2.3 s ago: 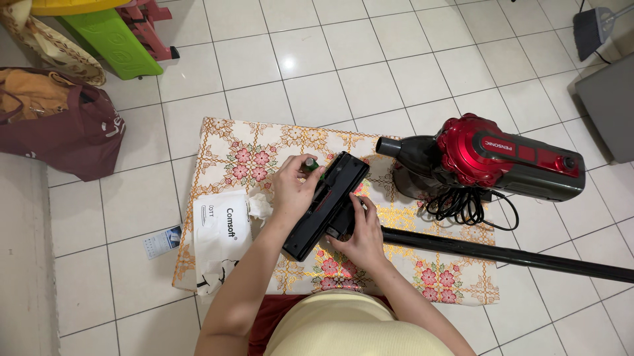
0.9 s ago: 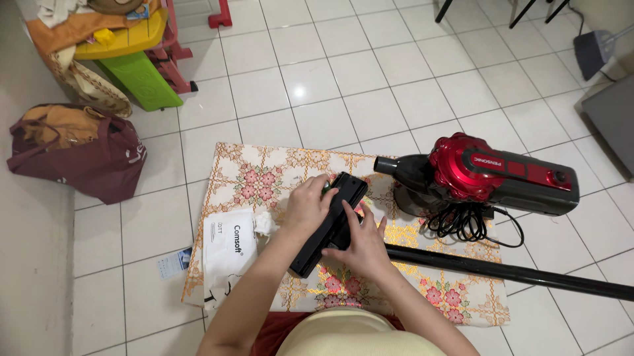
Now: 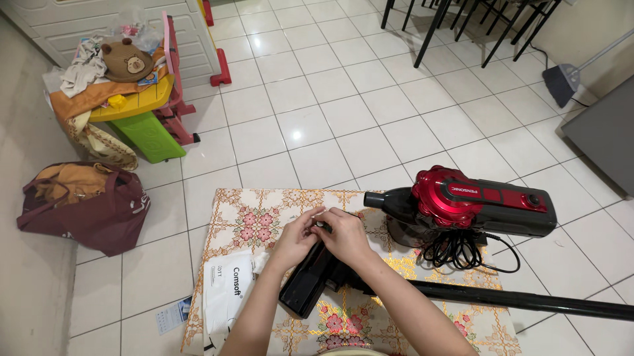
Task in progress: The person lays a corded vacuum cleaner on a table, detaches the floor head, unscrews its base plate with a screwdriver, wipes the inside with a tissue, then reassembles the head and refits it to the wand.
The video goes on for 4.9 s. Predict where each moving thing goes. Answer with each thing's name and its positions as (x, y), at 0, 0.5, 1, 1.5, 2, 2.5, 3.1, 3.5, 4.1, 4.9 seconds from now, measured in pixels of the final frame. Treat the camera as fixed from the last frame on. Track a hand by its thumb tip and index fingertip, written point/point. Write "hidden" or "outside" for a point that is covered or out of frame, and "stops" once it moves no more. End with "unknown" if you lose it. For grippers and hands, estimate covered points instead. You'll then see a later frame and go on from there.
left hand: (315, 235)/(323, 211) (320, 227)/(319, 215) (322, 232)/(319, 214) (323, 227)/(321, 219) (321, 230)/(314, 226) (322, 232)/(326, 215) (320, 234)/(311, 213) (315, 227)/(321, 214) (326, 220)/(318, 216) (332, 228)/(323, 220)

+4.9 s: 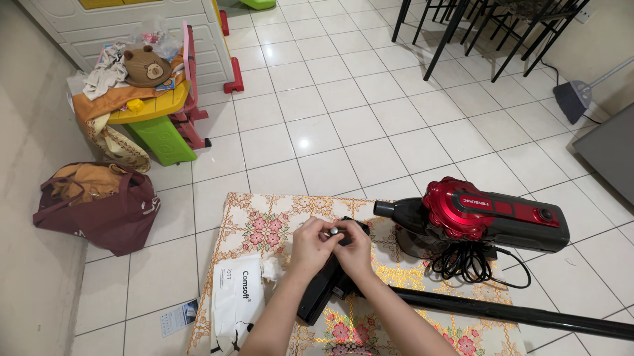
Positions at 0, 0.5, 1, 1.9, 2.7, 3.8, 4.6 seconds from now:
left hand: (341, 236)/(332, 228) (334, 236)/(340, 221) (343, 236)/(341, 223) (335, 231)/(333, 220) stops

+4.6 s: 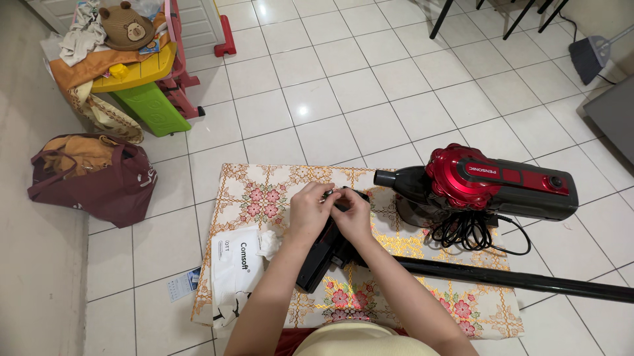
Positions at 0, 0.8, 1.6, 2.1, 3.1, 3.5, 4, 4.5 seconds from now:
green-handled screwdriver: (328, 194) (332, 197) (332, 198) (332, 196) (302, 199) (291, 203) (284, 205) (304, 217)
left hand: (337, 194)/(333, 185) (342, 201)/(337, 188) (340, 203)/(334, 192) (334, 200)/(330, 189) (303, 192)/(290, 191) (289, 197)/(276, 196) (275, 198)/(263, 196) (322, 215)/(320, 211)
right hand: (326, 200)/(332, 192) (329, 203)/(336, 195) (330, 205)/(333, 194) (327, 206)/(329, 195) (335, 219)/(338, 215) (333, 220)/(336, 209) (328, 210)/(329, 208) (339, 211)/(337, 209)

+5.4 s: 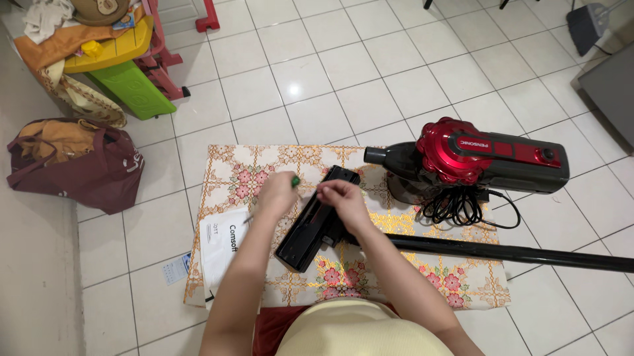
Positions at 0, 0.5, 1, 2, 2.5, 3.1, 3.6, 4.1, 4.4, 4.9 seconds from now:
green-handled screwdriver: (293, 183) (287, 185) (276, 207) (264, 222) (264, 220) (279, 220) (285, 217) (293, 210) (294, 210) (296, 203)
left hand: (294, 188)/(298, 183) (291, 189)/(288, 188) (275, 188)/(277, 188) (256, 209)/(257, 205) (258, 206)/(257, 203) (279, 213)/(278, 208) (294, 213)/(292, 209) (300, 208)/(298, 201) (302, 207)/(301, 197) (294, 210)/(298, 192)
right hand: (322, 184)/(316, 182) (328, 195)/(324, 192) (320, 247)/(317, 219) (341, 195)/(348, 206) (340, 179)/(347, 188) (344, 178)/(348, 186) (343, 177)/(347, 188) (341, 177)/(342, 184) (341, 177)/(342, 184) (335, 175)/(340, 185)

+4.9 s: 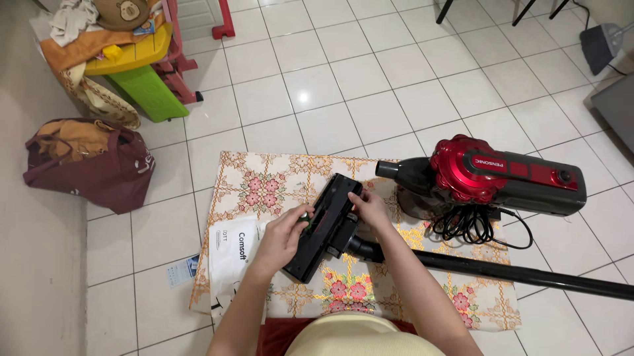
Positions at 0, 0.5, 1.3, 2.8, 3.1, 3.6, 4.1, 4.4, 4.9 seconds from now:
green-handled screwdriver: (306, 216) (302, 214) (296, 210) stops
left hand: (304, 222)/(309, 205) (314, 213)/(301, 208) (296, 218)/(292, 213) (299, 223)/(294, 193) (299, 216)/(298, 204) (300, 224)/(289, 189) (302, 215)/(292, 203) (296, 222)/(286, 188) (302, 216)/(297, 207)
right hand: (345, 188)/(349, 198) (343, 189)/(352, 201) (289, 214)/(294, 206) (296, 219)/(292, 205) (291, 219)/(297, 200) (295, 216)/(293, 205) (289, 212)/(297, 203) (294, 215)/(290, 202) (289, 214)/(299, 203)

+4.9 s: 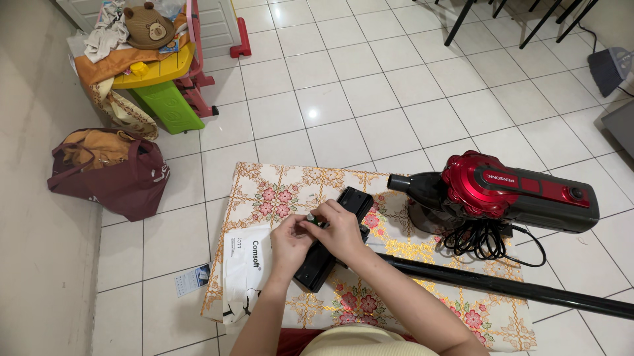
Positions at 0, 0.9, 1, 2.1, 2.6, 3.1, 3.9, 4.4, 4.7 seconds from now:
right hand: (303, 223)/(313, 213) (305, 227)/(309, 220) (310, 228)/(305, 221) (309, 232)/(300, 217) (310, 228)/(303, 218) (309, 225)/(319, 215) (304, 229)/(312, 219) (308, 231)/(309, 223) (311, 229)/(319, 221)

